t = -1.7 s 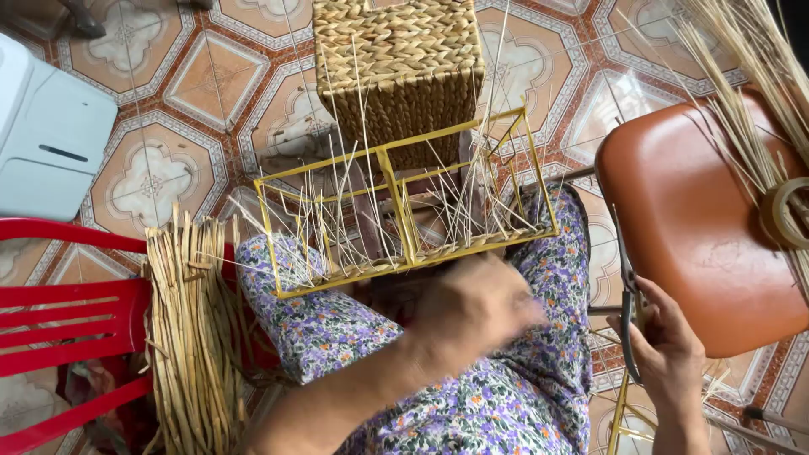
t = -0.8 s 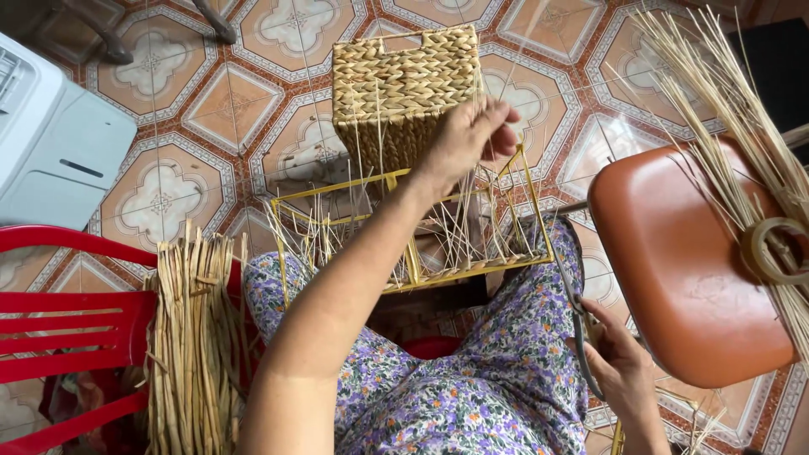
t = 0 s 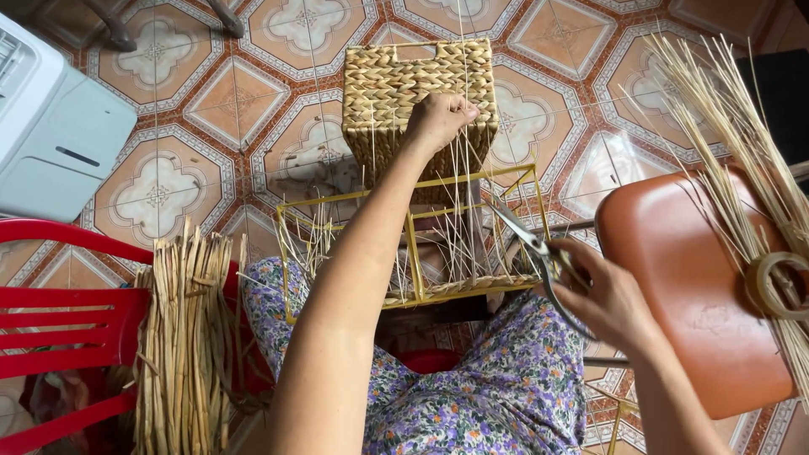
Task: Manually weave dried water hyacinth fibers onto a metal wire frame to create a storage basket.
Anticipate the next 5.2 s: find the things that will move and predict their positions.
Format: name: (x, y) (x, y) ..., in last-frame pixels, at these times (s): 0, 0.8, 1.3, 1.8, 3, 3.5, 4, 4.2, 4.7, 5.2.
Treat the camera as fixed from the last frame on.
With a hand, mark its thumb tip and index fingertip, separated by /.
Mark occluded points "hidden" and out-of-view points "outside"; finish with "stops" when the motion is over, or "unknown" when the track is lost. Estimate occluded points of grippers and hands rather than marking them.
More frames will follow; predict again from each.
large metal scissors: (541, 253) (512, 198) (503, 191) (553, 221) (688, 315) (688, 315) (688, 315) (688, 315) (701, 314) (603, 348)
left hand: (476, 113)/(472, 118) (478, 115)/(472, 123) (477, 113)/(470, 125) (469, 58)/(465, 72) (546, 397)/(552, 380) (433, 303)/(437, 288) (390, 277)/(400, 284) (422, 375)/(429, 365) (415, 278)/(408, 277) (408, 268)/(404, 269)
right hand: (550, 287)/(556, 244) (506, 218)/(520, 195) (496, 209)/(508, 183) (544, 264)/(559, 216) unknown

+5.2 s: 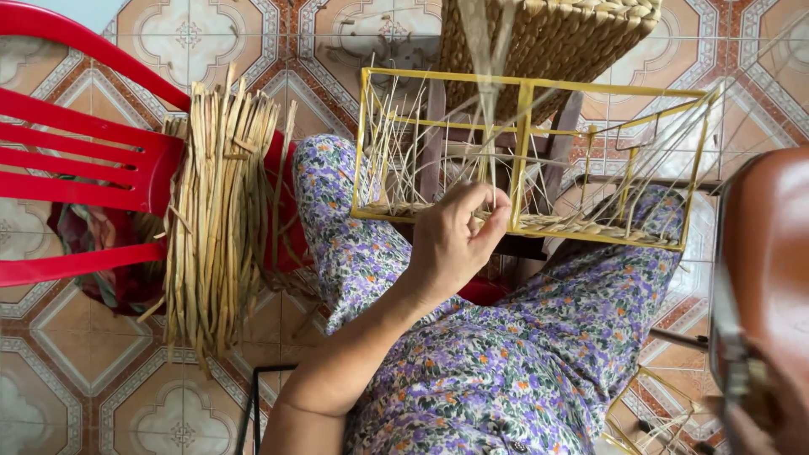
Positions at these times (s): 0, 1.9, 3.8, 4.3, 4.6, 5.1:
large metal scissors: (736, 360) hidden hidden outside (747, 339) (511, 295)
left hand: (504, 210)/(497, 210) (478, 271)/(490, 247) (431, 233)/(434, 222) (449, 213)/(443, 219) (449, 211)/(450, 204) (434, 206)/(430, 205)

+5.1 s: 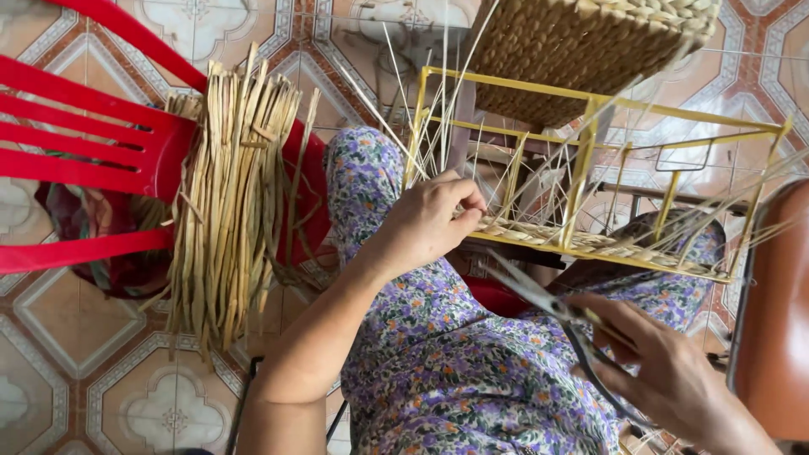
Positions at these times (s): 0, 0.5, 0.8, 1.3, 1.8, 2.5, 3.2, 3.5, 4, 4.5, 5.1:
large metal scissors: (566, 316) (539, 276) (531, 278) (677, 356) (694, 316) (693, 285) (704, 269) (682, 265) (751, 314) (763, 290) (731, 378)
yellow wire basket frame with woven base: (579, 177) (579, 177) (579, 177) (579, 177) (579, 177) (579, 177) (579, 177) (579, 177) (579, 177) (565, 183) (561, 260)
left hand: (477, 213)/(472, 212) (475, 215)/(471, 213) (475, 210)/(472, 209) (545, 276)/(560, 253) (606, 216)/(606, 219) (608, 216)/(615, 217) (608, 213)/(619, 215) (615, 218)/(626, 219) (589, 222)/(609, 202) (413, 189)/(415, 173) (398, 289)/(406, 297)
right hand: (585, 364)/(581, 300) (548, 322)/(551, 258) (537, 319)/(538, 254) (667, 415)/(681, 350) (695, 361)/(708, 310) (706, 333)/(709, 282) (702, 306)/(698, 259) (682, 298)/(673, 256) (735, 340)/(730, 290) (722, 302)/(744, 281) (692, 382)/(709, 368)

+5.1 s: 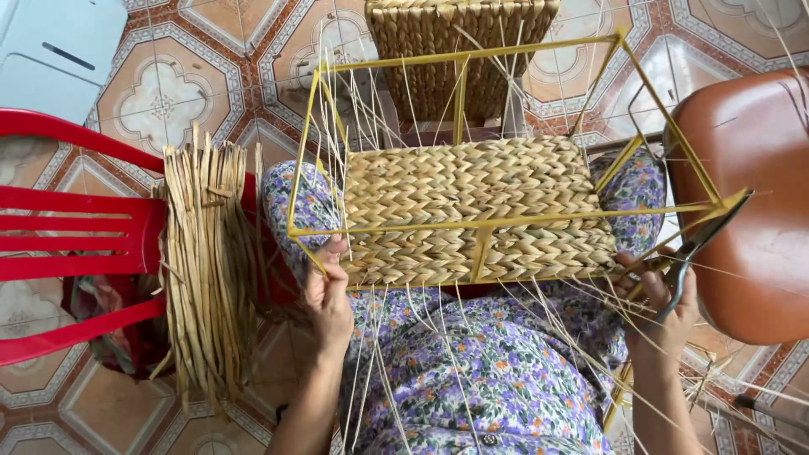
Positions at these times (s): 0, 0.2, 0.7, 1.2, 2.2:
large metal scissors: (683, 257) (683, 258) (682, 257) (684, 262) (688, 199)
yellow wire basket frame with woven base: (478, 196) (480, 195) (476, 193) (476, 199) (467, 168)
left hand: (339, 270)/(345, 273) (342, 272)/(346, 279) (341, 275)/(346, 277) (344, 284)/(348, 295) (313, 206)/(314, 180)
right hand: (648, 274)/(662, 256) (649, 276)/(664, 258) (651, 275)/(659, 263) (653, 279)/(662, 268) (662, 215)/(665, 208)

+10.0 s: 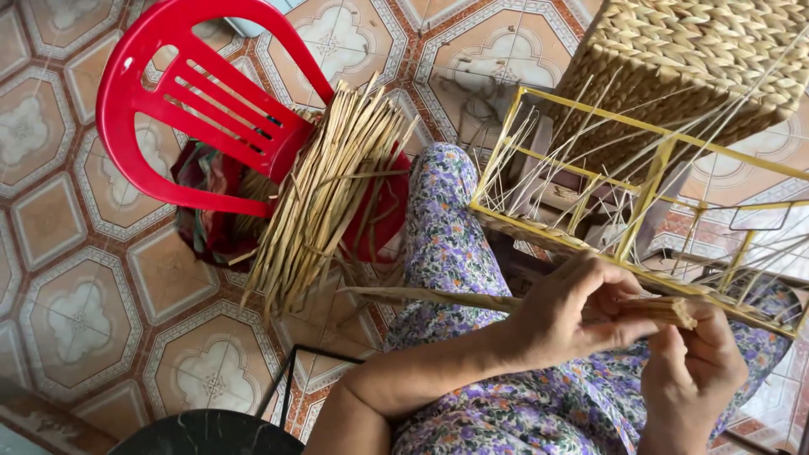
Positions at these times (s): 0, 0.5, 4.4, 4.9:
thick dried water hyacinth stalk: (531, 306) (493, 314) hidden outside
slim dried water hyacinth stalk: hidden hidden (259, 289) (282, 239)
left hand: (643, 330)/(630, 304) (617, 303)/(610, 294) (227, 213)/(231, 225) (264, 176)/(275, 182)
right hand: (668, 323)/(665, 311) (630, 320)/(640, 296) unknown

